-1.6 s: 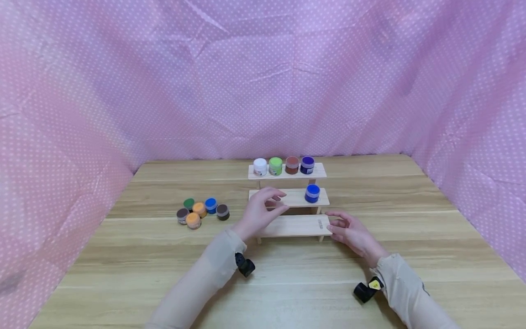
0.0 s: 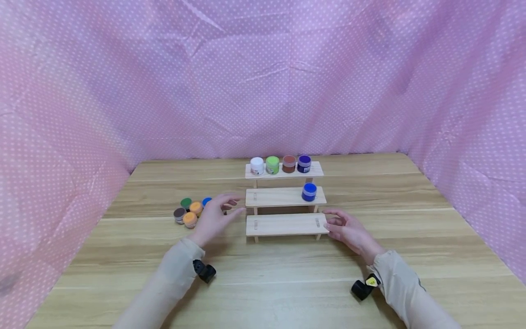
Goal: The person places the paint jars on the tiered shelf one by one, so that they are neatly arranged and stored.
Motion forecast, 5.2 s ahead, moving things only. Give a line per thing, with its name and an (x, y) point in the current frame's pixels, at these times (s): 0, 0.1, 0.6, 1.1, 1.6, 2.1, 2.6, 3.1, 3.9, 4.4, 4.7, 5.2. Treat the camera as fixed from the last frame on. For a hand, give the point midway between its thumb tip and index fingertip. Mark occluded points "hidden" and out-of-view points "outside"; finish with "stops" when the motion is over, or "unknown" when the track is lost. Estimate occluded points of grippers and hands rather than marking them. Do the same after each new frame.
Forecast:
left hand: (240, 205) (237, 204) (225, 201) (223, 201) (223, 204) (222, 206) (222, 210) (223, 215) (223, 217) (222, 218) (222, 215) (224, 210)

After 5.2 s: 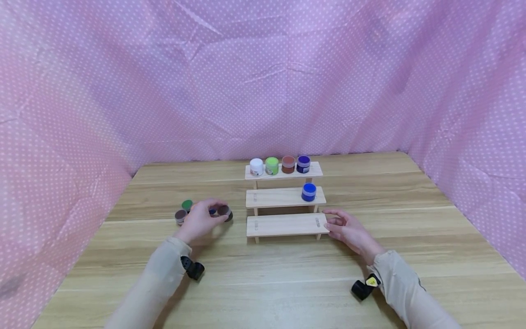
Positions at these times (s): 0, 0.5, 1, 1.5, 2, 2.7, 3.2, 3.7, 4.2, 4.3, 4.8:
dark brown paint jar: (225, 213) (226, 207) (232, 201) (242, 193) (260, 191) (279, 190) (287, 191) (292, 192) stops
left hand: (224, 211) (226, 206) (232, 199) (243, 191) (261, 188) (282, 188) (290, 189) (295, 191) stops

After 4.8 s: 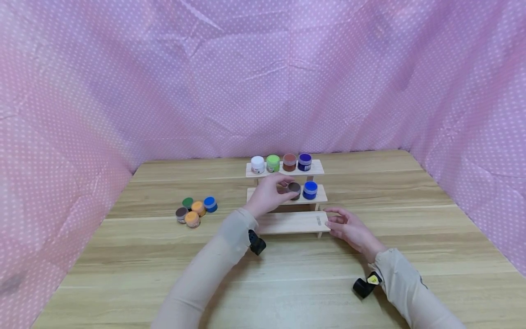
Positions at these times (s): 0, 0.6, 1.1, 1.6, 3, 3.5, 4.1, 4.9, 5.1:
left hand: (296, 188) (282, 190) (269, 191) (252, 194) (199, 216) (190, 219) (191, 224) stops

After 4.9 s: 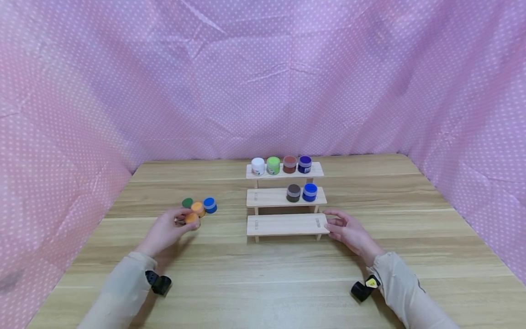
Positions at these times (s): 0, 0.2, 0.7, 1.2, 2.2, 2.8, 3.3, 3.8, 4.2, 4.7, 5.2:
orange paint jar: (192, 221) (193, 223) (196, 226) (197, 228) (195, 227) (197, 222) (203, 214) (213, 210) (223, 206) (233, 201) (248, 196)
left hand: (192, 220) (193, 221) (196, 224) (197, 226) (196, 227) (198, 220) (205, 214) (215, 208) (223, 204) (235, 199) (249, 193)

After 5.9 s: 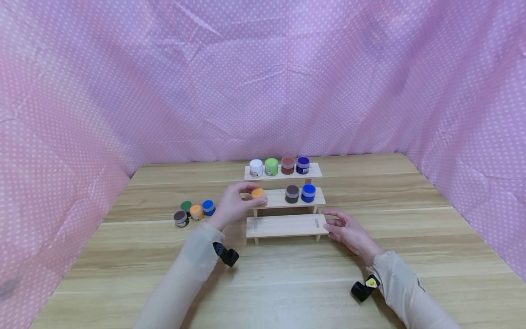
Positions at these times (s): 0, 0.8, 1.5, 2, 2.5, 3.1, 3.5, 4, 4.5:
orange paint jar: (258, 196) (265, 196) (272, 195) stops
left hand: (262, 194) (269, 196) (277, 195) (278, 194) (276, 190) (266, 187) (256, 193) (247, 204) (243, 208)

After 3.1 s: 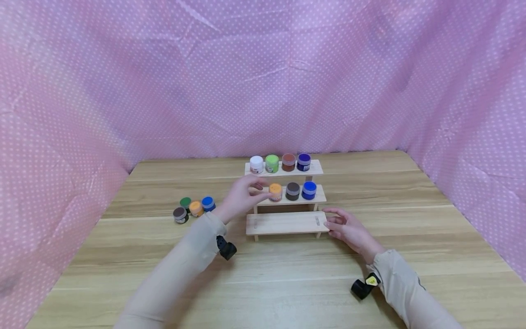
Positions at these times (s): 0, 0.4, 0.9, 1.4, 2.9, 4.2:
left hand: (270, 190) (260, 197) (250, 208) (246, 212) (189, 216) (184, 223)

